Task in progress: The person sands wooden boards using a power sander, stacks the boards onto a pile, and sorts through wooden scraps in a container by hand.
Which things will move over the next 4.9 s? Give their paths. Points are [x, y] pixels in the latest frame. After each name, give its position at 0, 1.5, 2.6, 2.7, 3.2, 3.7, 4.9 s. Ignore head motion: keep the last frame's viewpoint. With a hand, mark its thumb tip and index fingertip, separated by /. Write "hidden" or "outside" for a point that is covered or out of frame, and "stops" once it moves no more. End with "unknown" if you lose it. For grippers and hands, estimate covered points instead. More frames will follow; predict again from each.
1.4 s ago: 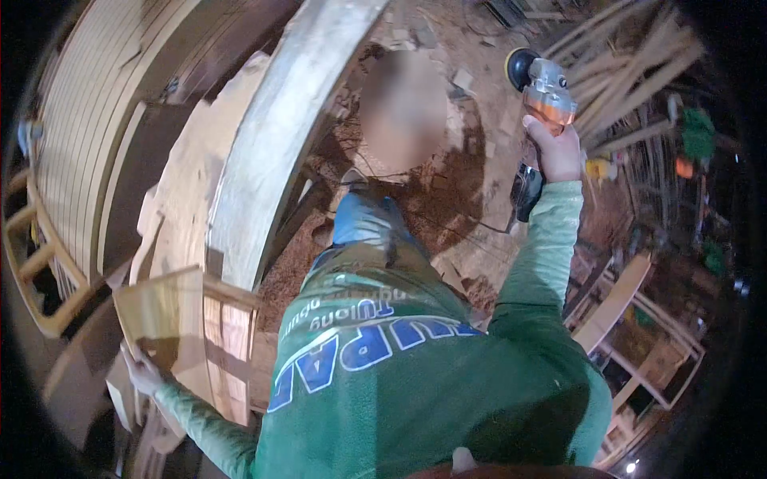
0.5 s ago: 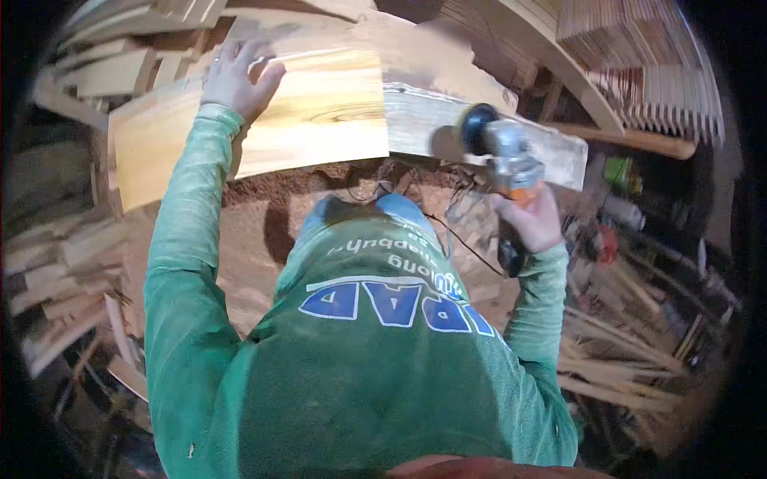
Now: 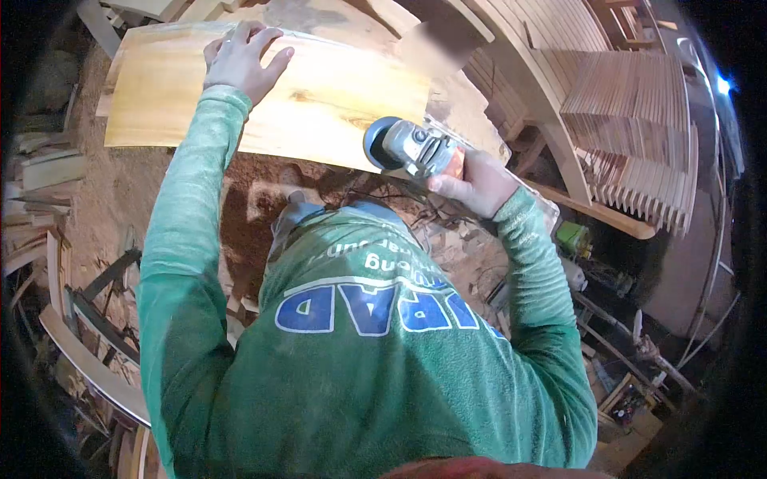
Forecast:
orange and silver power sander: [437, 157] [451, 73] [437, 90] [421, 135] [434, 115] [524, 155] [549, 158]
wide yellowish wooden board with grooved edges: [266, 93] [269, 95] [271, 95] [274, 95] [274, 92] [288, 97] [189, 90]
left hand: [287, 52]/[275, 33] [287, 52]/[276, 33] [287, 51]/[277, 33] [287, 51]/[278, 33] [288, 52]/[277, 34] [411, 100]/[407, 64] unknown
right hand: [431, 185]/[433, 164] [436, 99]/[447, 101] [424, 115]/[430, 111] [416, 165]/[412, 140] [427, 136]/[431, 121] [506, 166]/[503, 153] [533, 172]/[531, 158]

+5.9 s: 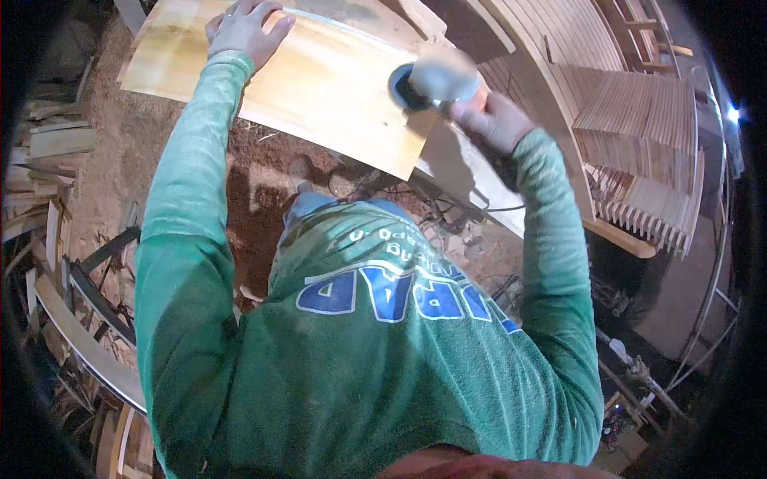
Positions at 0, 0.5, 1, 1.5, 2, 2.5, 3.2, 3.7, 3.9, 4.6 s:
orange and silver power sander: [461, 91] [449, 139] [463, 109] [415, 148] [426, 126] [467, 125] [441, 88] [440, 117] [473, 92] [542, 198]
wide yellowish wooden board with grooved edges: [283, 74] [282, 75] [278, 73] [277, 71] [283, 67] [284, 72] [292, 70] [290, 72] [290, 70] [308, 77]
left hand: [290, 21]/[276, 5] [288, 23]/[273, 10] [290, 20]/[276, 6] [287, 21]/[272, 6] [288, 20]/[274, 6] [290, 20]/[276, 7] [291, 24]/[281, 6] [299, 41]/[296, 11] [337, 133]/[350, 87] [352, 153]/[392, 132]
right hand: [450, 110]/[454, 113] [439, 166]/[442, 149] [453, 130]/[452, 117] [408, 171]/[402, 142] [420, 152]/[418, 128] [456, 143]/[456, 136] [424, 100]/[432, 105] [429, 132]/[434, 127] [449, 112]/[454, 112] [527, 211]/[526, 192]

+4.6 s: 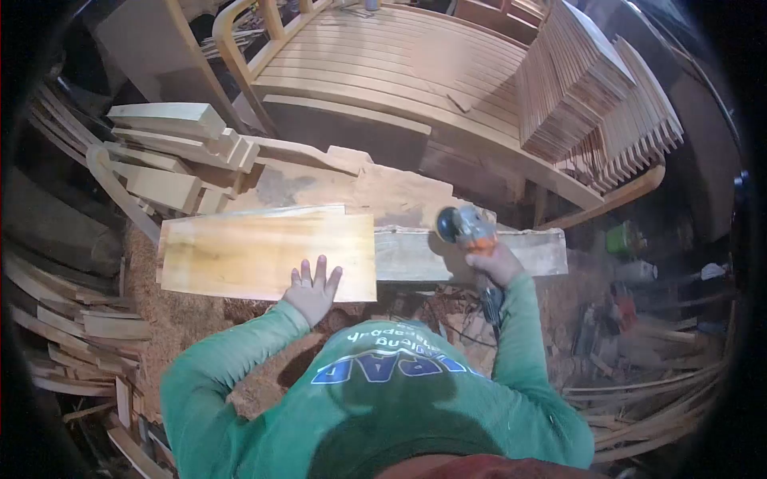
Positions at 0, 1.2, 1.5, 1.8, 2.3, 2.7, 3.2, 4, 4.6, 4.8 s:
orange and silver power sander: [479, 239] [404, 275] [371, 244] [369, 200] [382, 197] [365, 269] [362, 263] [372, 189] [380, 232] [392, 271]
left hand: [322, 293]/[339, 267] [291, 219]/[281, 208] [289, 218]/[279, 212] [287, 216]/[278, 212] [287, 215]/[279, 211] stops
right hand: [469, 260]/[466, 244] [400, 296]/[403, 279] [364, 267]/[374, 251] [360, 224]/[380, 223] [376, 217]/[393, 213] [361, 290]/[361, 269] [361, 285]/[366, 263] [361, 213]/[380, 210] [371, 249]/[380, 239] [386, 287]/[388, 274]

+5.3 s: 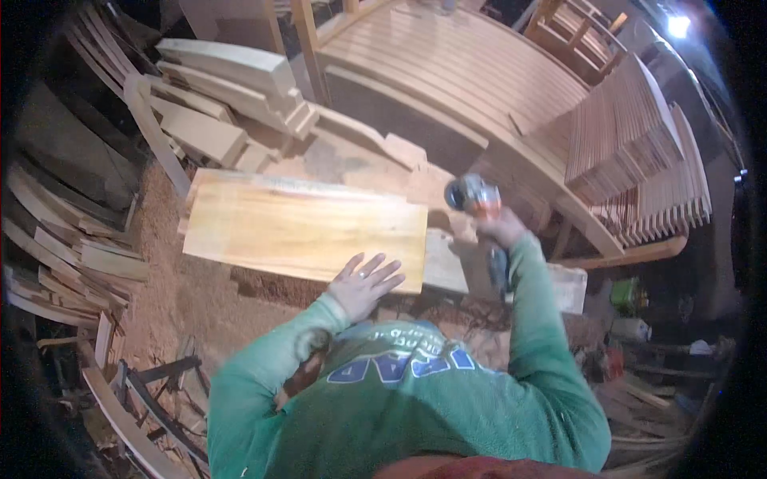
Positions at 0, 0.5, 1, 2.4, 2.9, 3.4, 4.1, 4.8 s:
orange and silver power sander: [484, 206] [547, 273] [560, 276] [220, 194] [172, 188] [178, 189] [312, 205] [473, 283]
wide yellowish wooden board with grooved edges: [307, 234] [349, 237] [354, 211] [244, 202] [223, 207] [230, 202] [270, 202] [290, 197]
left hand: [376, 299]/[396, 268] [398, 267]/[414, 245] [356, 201]/[332, 176] [213, 204]/[213, 182] [207, 198]/[211, 182] [211, 195]/[212, 177] [212, 201]/[211, 183] [201, 203]/[198, 180]
right hand: [475, 225]/[476, 214] [535, 285]/[535, 272] [550, 286]/[550, 276] [200, 216]/[235, 202] [156, 210]/[184, 191] [161, 211]/[190, 191] [286, 232]/[323, 219] [450, 298]/[465, 292]

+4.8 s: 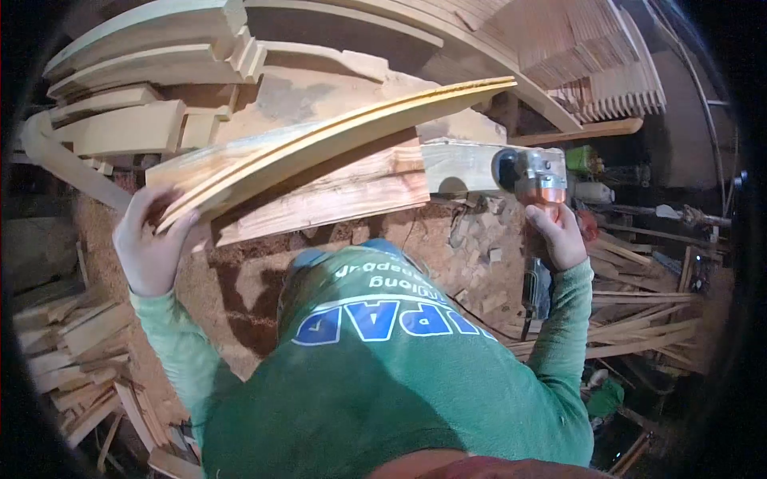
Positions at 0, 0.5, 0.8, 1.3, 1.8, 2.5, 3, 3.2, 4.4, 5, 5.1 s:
orange and silver power sander: [542, 189] [451, 205] [275, 223] [415, 145] [535, 121] [545, 222] [538, 262] [548, 263] [535, 243] [277, 270] [235, 285]
wide yellowish wooden board with grooved edges: [326, 148] [293, 172] [278, 172] [313, 161] [347, 144] [387, 124] [414, 156] [404, 166] [297, 201] [235, 227] [221, 235]
left hand: [198, 211]/[178, 182] [212, 214]/[194, 182] [192, 220]/[177, 195] [191, 219]/[179, 194] [190, 217]/[178, 197] [273, 169]/[250, 130] [392, 128]/[362, 101] [388, 175]/[391, 120] [178, 257]/[166, 237] [187, 254]/[174, 227] [186, 256]/[174, 230]
right hand: [530, 208]/[531, 197] [436, 256]/[446, 189] [264, 288]/[292, 226] [398, 193]/[404, 155] [530, 143]/[525, 140] [535, 230]/[530, 226] [529, 268]/[528, 259] [540, 268]/[539, 259] [525, 281]/[519, 242] [272, 325]/[294, 259] [234, 339]/[251, 268]

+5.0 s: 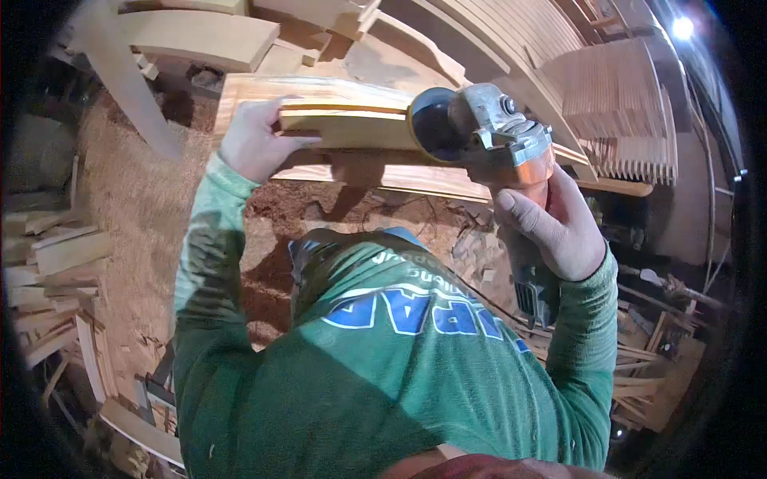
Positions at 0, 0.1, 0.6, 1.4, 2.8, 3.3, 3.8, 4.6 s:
orange and silver power sander: [513, 158] [487, 153] [357, 138] [571, 168] [603, 226] [603, 223] [583, 174] [361, 121]
wide yellowish wooden board with grooved edges: [398, 129] [382, 130] [371, 136] [438, 138] [470, 136] [498, 143] [417, 127] [373, 130]
left hand: [316, 139]/[312, 105] [317, 139]/[315, 107] [304, 135]/[311, 122] [308, 135]/[303, 113] [343, 126]/[333, 95] [446, 135]/[431, 103] [319, 129]/[309, 101] [293, 132]/[298, 104]
right hand: [507, 197]/[504, 161] [479, 199]/[480, 151] [345, 206]/[359, 123] [565, 193]/[558, 170] [600, 231]/[590, 229] [597, 233]/[591, 226] [584, 201]/[578, 170] [370, 188]/[373, 110]

